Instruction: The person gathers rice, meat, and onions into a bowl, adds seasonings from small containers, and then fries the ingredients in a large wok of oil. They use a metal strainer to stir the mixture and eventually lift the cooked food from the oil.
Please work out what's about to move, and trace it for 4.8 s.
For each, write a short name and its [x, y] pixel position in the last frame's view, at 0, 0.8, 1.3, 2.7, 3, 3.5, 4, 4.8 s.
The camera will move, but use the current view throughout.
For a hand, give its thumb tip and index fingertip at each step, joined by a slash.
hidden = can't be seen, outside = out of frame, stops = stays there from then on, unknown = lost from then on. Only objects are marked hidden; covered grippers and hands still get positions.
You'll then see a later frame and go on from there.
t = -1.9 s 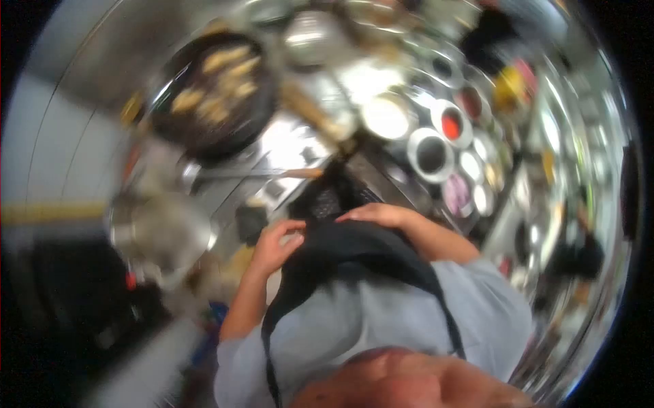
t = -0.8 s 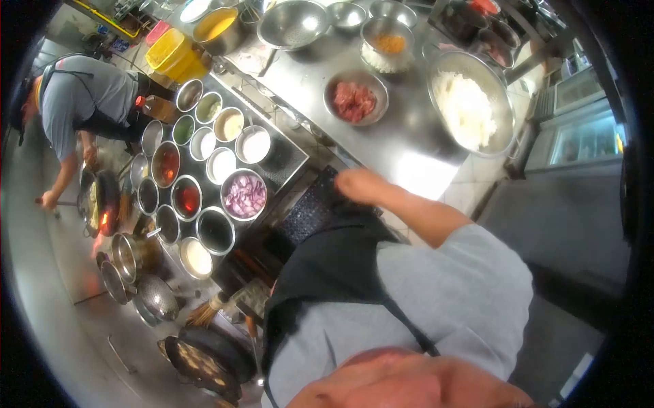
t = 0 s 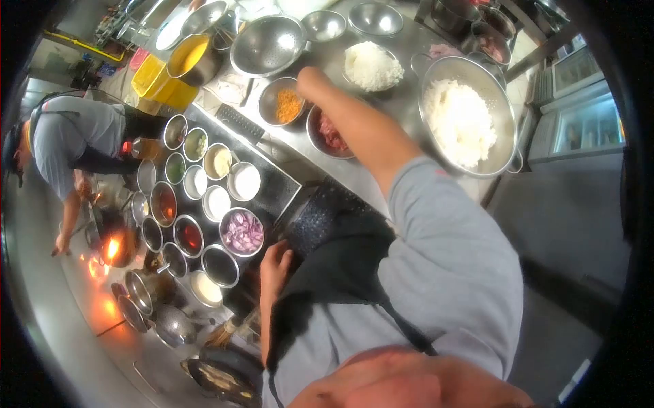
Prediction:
steel bowl of white rice: [372, 67] [358, 54] [256, 244] [242, 300] [230, 284] [226, 265] [231, 278] [326, 374]
left hand: [289, 250]/[284, 241] [280, 234]/[278, 226] [258, 273]/[256, 271] [258, 322]/[256, 317] [246, 308]/[241, 303] [239, 292]/[233, 284] [245, 306]/[243, 299] [349, 377]/[347, 374]
right hand: [304, 85]/[307, 86] [382, 73]/[381, 75] [284, 220]/[294, 218] [199, 145]/[202, 139] [200, 145]/[205, 141] [203, 144]/[203, 143] [200, 129]/[202, 131] [235, 338]/[231, 340]

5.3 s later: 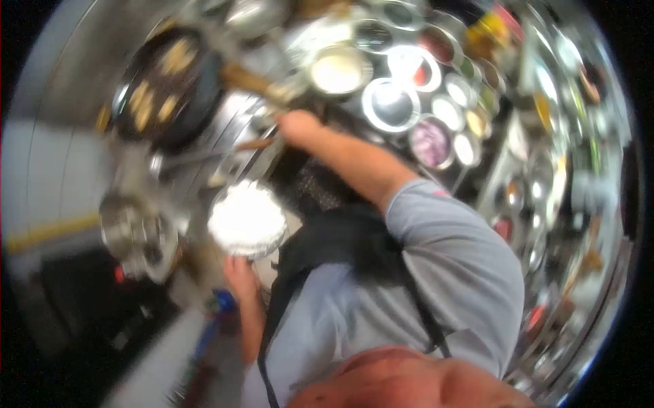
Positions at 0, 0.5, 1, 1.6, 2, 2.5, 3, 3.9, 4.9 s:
steel bowl of white rice: [247, 219] [458, 130] [516, 125] [522, 132] [516, 131] [519, 131] [519, 131] [514, 118] [501, 108]
metal seasoning spoon: hidden [537, 130] [513, 131] [515, 135] [513, 134] [521, 131] [515, 132] [532, 116] [496, 97]
left hand: [246, 253]/[246, 247] [346, 159]/[347, 151] [421, 138]/[418, 133] [434, 143]/[434, 137] [429, 144]/[429, 138] [433, 143]/[434, 136] [434, 142]/[434, 137] [455, 130]/[454, 127] [423, 131]/[420, 125]
right hand: [286, 120]/[284, 119] [541, 145]/[537, 145] [508, 128]/[504, 129] [516, 138]/[511, 139] [515, 138]/[511, 138] [514, 135]/[512, 135] [517, 133]/[512, 134] [537, 128]/[531, 126] [501, 98]/[496, 100]

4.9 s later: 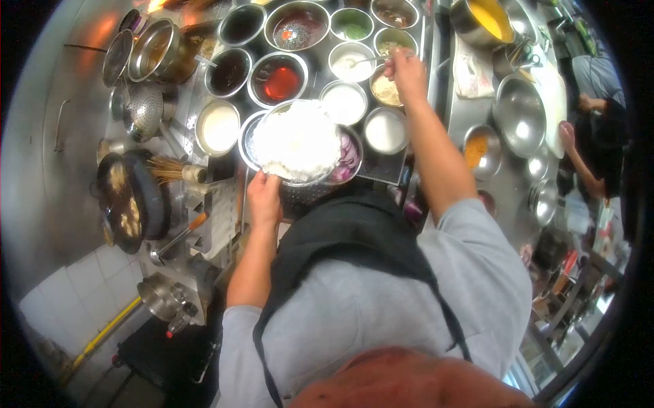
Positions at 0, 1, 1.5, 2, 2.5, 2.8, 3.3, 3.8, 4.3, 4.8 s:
steel bowl of white rice: [296, 142] [272, 173] [273, 174] [298, 162] [373, 260] [414, 286] [465, 271] [412, 296] hidden hidden
steel bowl of raw meat: [486, 202] [486, 202] [486, 202] [486, 202] [486, 202] [476, 210] [510, 198] [510, 198] hidden hidden
metal seasoning spoon: [369, 60] [342, 106] [369, 96] [345, 106] [361, 123] [371, 134] hidden hidden hidden hidden
left hand: [277, 170]/[279, 159] [265, 191]/[267, 179] [268, 185]/[271, 176] [280, 177]/[284, 167] [315, 212]/[322, 208] [371, 233]/[375, 233] [427, 240]/[425, 237] [305, 277]/[317, 260] [220, 305]/[216, 287] [200, 275]/[204, 273]
right hand: [394, 46]/[391, 51] [357, 94]/[360, 94] [395, 77]/[389, 82] [353, 89]/[353, 88] [418, 220]/[419, 214] [470, 236]/[457, 228] [506, 256]/[505, 247] [322, 283]/[309, 269] [169, 214]/[165, 203] [110, 95]/[110, 97]

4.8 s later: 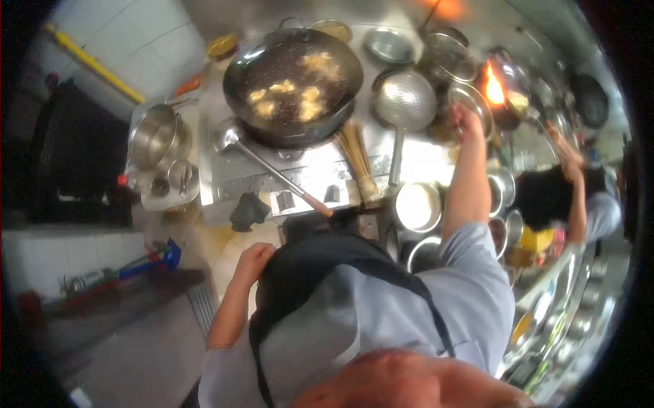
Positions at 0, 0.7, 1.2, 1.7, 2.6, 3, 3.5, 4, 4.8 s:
long-handled wire mesh strainer: [451, 58] [314, 49] [300, 66] [303, 79] [280, 72] [297, 80] [306, 85] [295, 84] [290, 79]
battered fried food pieces: [294, 90] [294, 90] [286, 99] [277, 96] [266, 105] [269, 98] [274, 96] [266, 97] [269, 90]
left hand: [270, 248]/[270, 247] [276, 254]/[275, 253] [255, 283]/[258, 282] [260, 279]/[262, 276] [260, 271]/[262, 270] [235, 241]/[235, 240] [229, 121]/[225, 115] [250, 100]/[235, 82] [257, 198]/[257, 184]
right hand: [458, 101]/[456, 100] [393, 120]/[389, 107] [385, 122]/[380, 104] [378, 127]/[372, 119] [390, 130]/[382, 115] [382, 129]/[374, 120] [396, 147]/[385, 139] [386, 147]/[375, 136] [381, 129]/[372, 108]

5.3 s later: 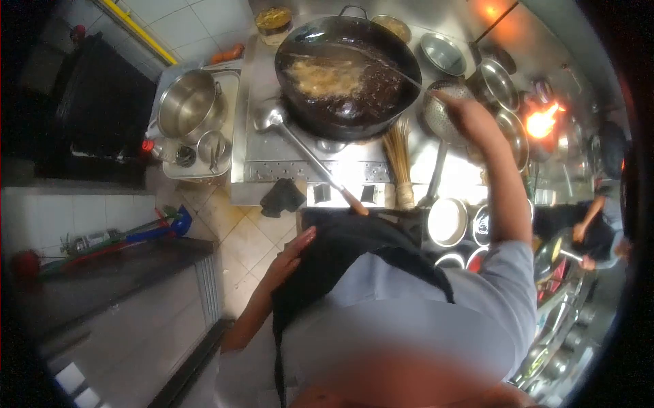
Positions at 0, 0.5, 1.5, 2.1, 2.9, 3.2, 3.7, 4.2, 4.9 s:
long-handled wire mesh strainer: [329, 63] [357, 70] [332, 51] [345, 66] [343, 73] [350, 81] [358, 82] [357, 80] [343, 63]
battered fried food pieces: [325, 76] [334, 68] [327, 83] [339, 93] [332, 98] hidden hidden hidden hidden
left hand: [303, 258]/[312, 232] [279, 246]/[285, 248] [272, 276]/[272, 272] [272, 269]/[274, 263] [274, 259]/[276, 258] [275, 261]/[278, 256] [276, 256]/[279, 251] [276, 263]/[278, 258] [277, 257]/[280, 253]
right hand: [452, 107]/[437, 88] [426, 137]/[420, 128] [435, 108]/[420, 88] [462, 124]/[457, 111] [467, 144]/[457, 123] [476, 162]/[466, 143] [455, 150]/[449, 129] [430, 138]/[423, 131] [445, 121]/[436, 104]

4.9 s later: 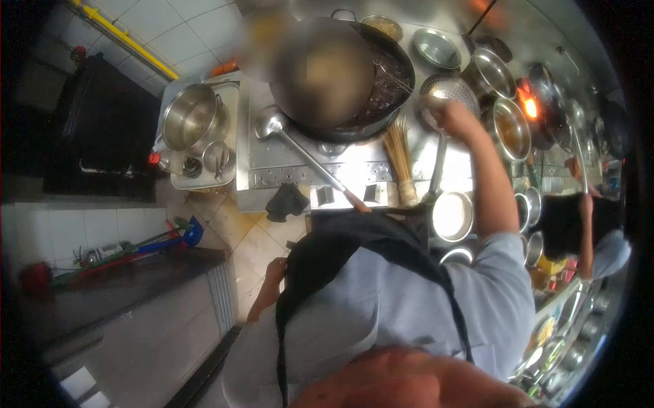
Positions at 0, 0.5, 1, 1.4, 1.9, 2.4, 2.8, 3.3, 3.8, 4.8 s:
long-handled wire mesh strainer: [332, 66] [362, 79] [336, 64] [340, 58] [341, 42] [366, 69] [374, 83] [442, 203] hidden hidden
battered fried food pieces: hidden [321, 74] [326, 63] [328, 65] [319, 71] [360, 69] [405, 103] [473, 386] [474, 381] [475, 374]
left hand: [286, 262]/[288, 258] [288, 271]/[289, 267] [291, 266]/[290, 263] [291, 267]/[291, 261] [298, 273]/[295, 272] [291, 259]/[292, 257] [308, 221]/[311, 216] [394, 287]/[398, 288] [430, 363]/[427, 358] [429, 383]/[427, 378]
right hand: [437, 114]/[427, 97] [446, 121]/[438, 112] [407, 123]/[400, 115] [440, 100]/[430, 88] [471, 108]/[457, 86] [430, 109]/[421, 88] [405, 171]/[403, 148] [443, 297]/[445, 291] [410, 399]/[411, 395] outside

